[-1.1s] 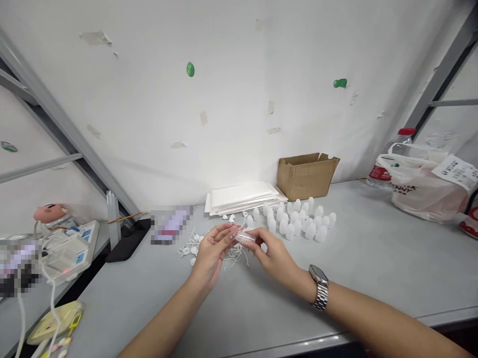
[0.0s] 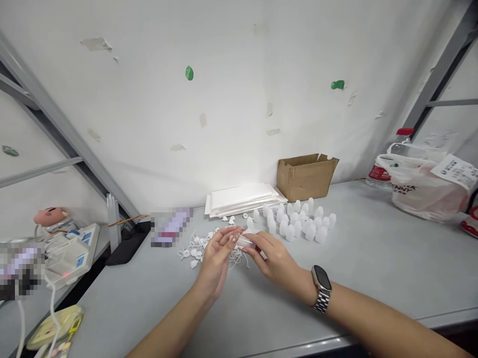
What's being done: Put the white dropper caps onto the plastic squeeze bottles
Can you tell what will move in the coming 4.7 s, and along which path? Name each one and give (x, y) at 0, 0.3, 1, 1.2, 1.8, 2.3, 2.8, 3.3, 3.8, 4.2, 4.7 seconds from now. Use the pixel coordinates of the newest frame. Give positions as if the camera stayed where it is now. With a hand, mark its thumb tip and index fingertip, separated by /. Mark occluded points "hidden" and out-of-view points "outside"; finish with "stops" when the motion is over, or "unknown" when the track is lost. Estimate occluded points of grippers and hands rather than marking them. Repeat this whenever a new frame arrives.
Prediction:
translucent plastic squeeze bottle: (243, 242) (243, 243) (240, 241) (244, 242) (242, 241) (244, 241) (242, 242) (246, 237) (254, 223) (251, 225) (249, 229)
thin clear dropper tip: (235, 238) (235, 239) (233, 237) (235, 237) (233, 237) (236, 236) (235, 237) (238, 228) (247, 214) (244, 216) (242, 221)
left hand: (237, 235)/(236, 228) (237, 235)/(240, 230) (233, 232)/(239, 234) (237, 235)/(243, 231) (232, 232)/(241, 229) (239, 233)/(244, 227) (236, 232)/(246, 237) (215, 218)/(226, 214) (226, 241)/(219, 242) (226, 243)/(232, 241) (229, 243)/(227, 242)
right hand: (248, 249)/(241, 241) (244, 242)/(252, 260) (244, 240)/(244, 252) (248, 238)/(250, 254) (241, 249)/(240, 248) (247, 237)/(247, 250) (245, 241)/(247, 254) (251, 237)/(249, 241) (257, 221)/(256, 225) (256, 223)/(252, 228) (254, 226)/(250, 232)

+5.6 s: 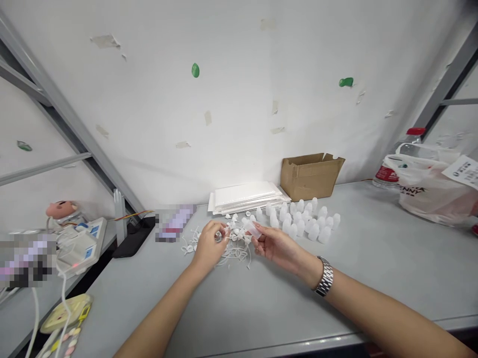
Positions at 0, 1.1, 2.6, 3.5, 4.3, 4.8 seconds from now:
translucent plastic squeeze bottle: (250, 227) (250, 228) (248, 235) stops
white dropper cap with tether: (226, 231) (233, 232) (230, 224) (236, 234) stops
thin clear dropper tip: (243, 220) (243, 221) (238, 229) hidden hidden hidden
left hand: (228, 230)/(226, 239) (234, 237)/(238, 235) (228, 223)/(231, 223) (237, 234)/(235, 229) (236, 235)/(232, 230) (236, 233)/(231, 229)
right hand: (255, 224)/(252, 231) (255, 225)/(253, 233) (251, 231)/(250, 245) (247, 241)/(246, 236) (246, 242)/(248, 243) (245, 240)/(248, 241)

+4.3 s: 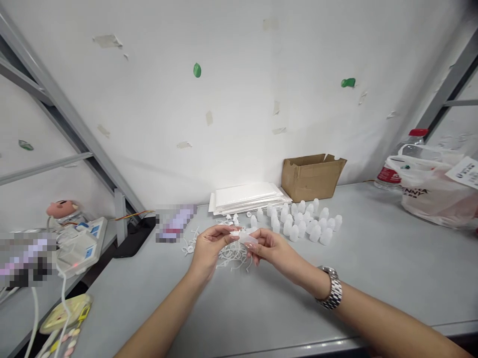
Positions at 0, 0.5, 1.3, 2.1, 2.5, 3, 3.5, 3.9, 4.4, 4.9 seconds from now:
left hand: (237, 235)/(232, 231) (237, 234)/(232, 230) (234, 232)/(221, 220) (223, 218)/(234, 222) (226, 226)/(231, 223) (227, 224)/(228, 224) (228, 225)/(231, 225) (229, 225)/(232, 225) (230, 227)/(232, 227) (232, 229)/(229, 217)
right hand: (247, 243)/(249, 244) (246, 241)/(249, 242) (250, 236)/(245, 257) (253, 230)/(252, 252) stops

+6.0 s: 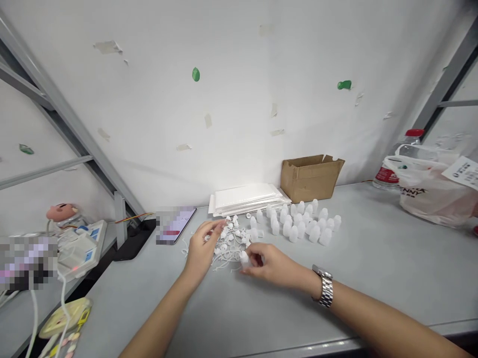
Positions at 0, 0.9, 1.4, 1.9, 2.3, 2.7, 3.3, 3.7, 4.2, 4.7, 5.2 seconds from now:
translucent plastic squeeze bottle: (245, 262) (242, 282) stops
white dropper cap with tether: (243, 255) (241, 274) stops
translucent plastic squeeze bottle: (253, 223) (253, 223) (255, 226) (250, 231) (245, 239) (245, 237) (245, 241) (245, 237) (246, 241) stops
thin clear dropper tip: hidden hidden (227, 233) (223, 222) (234, 233) (236, 233) (237, 234) (237, 228) (237, 233) stops
left hand: (223, 225)/(229, 223) (231, 249)/(230, 251) (230, 230)/(230, 231) (222, 225)/(224, 227) (233, 227)/(234, 230) (237, 230)/(238, 226) (239, 236)/(242, 236) (237, 232)/(240, 226) (239, 233)/(245, 231) (238, 231)/(248, 230) (239, 235)/(249, 239)
right hand: (242, 273)/(250, 270) (255, 238)/(255, 235) (256, 232)/(258, 229) (251, 236)/(251, 232) (244, 244)/(243, 240) (247, 244)/(245, 238) (245, 246)/(242, 253) (244, 241)/(246, 254) (250, 251)/(242, 238) (245, 243)/(244, 249) (243, 244)/(247, 263)

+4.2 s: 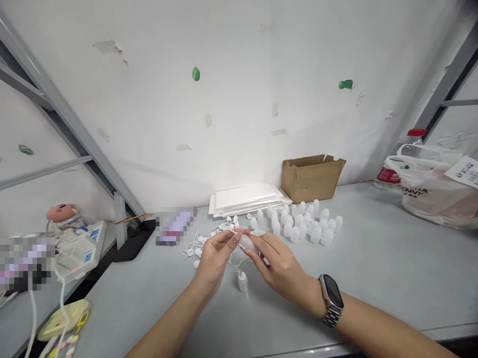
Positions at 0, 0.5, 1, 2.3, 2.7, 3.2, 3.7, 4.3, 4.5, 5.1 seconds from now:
translucent plastic squeeze bottle: (246, 243) (247, 241) (245, 243) (245, 241) (245, 241) (246, 244) (245, 240) (258, 220) (255, 223) (254, 225)
thin clear dropper tip: (238, 234) (238, 234) (236, 235) (235, 232) (234, 233) (235, 237) (237, 234) (252, 208) (249, 213) (248, 215)
left hand: (240, 234)/(246, 232) (238, 232)/(249, 230) (240, 236)/(250, 240) (238, 232)/(247, 235) (240, 234)/(246, 239) (244, 239)/(249, 239) (237, 232)/(246, 233) (218, 246)/(214, 240) (215, 262)/(215, 255) (222, 241)/(220, 239)
right hand: (251, 252)/(243, 239) (246, 244)/(245, 250) (244, 245)/(248, 265) (247, 242)/(253, 261) (248, 240)/(246, 253) (249, 241)/(253, 255) (247, 240)/(245, 254) (263, 219)/(256, 229) (260, 222)/(254, 231) (259, 225)/(256, 236)

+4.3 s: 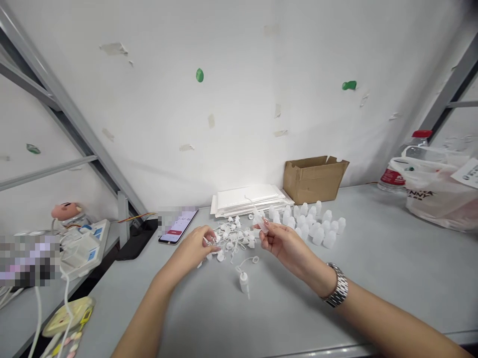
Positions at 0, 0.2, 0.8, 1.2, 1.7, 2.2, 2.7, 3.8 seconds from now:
translucent plastic squeeze bottle: (260, 221) (258, 223) (256, 226) (256, 228) (246, 242) (250, 244) (248, 244) (251, 241)
white dropper cap with tether: hidden hidden (222, 241) (223, 241) (233, 236) (239, 239) stops
thin clear dropper tip: (254, 209) (252, 213) (251, 216) (250, 219) hidden hidden hidden hidden
left hand: (220, 246)/(216, 240) (217, 262)/(217, 255) (224, 242)/(222, 239) (224, 240)/(222, 246) (229, 229)/(229, 231) (236, 234)/(235, 231) stops
right hand: (265, 220)/(259, 230) (263, 222)/(256, 231) (261, 226)/(258, 236) (260, 226)/(258, 239) (247, 244)/(248, 254) (251, 253)/(248, 246) (252, 236)/(247, 259) (247, 246)/(246, 248)

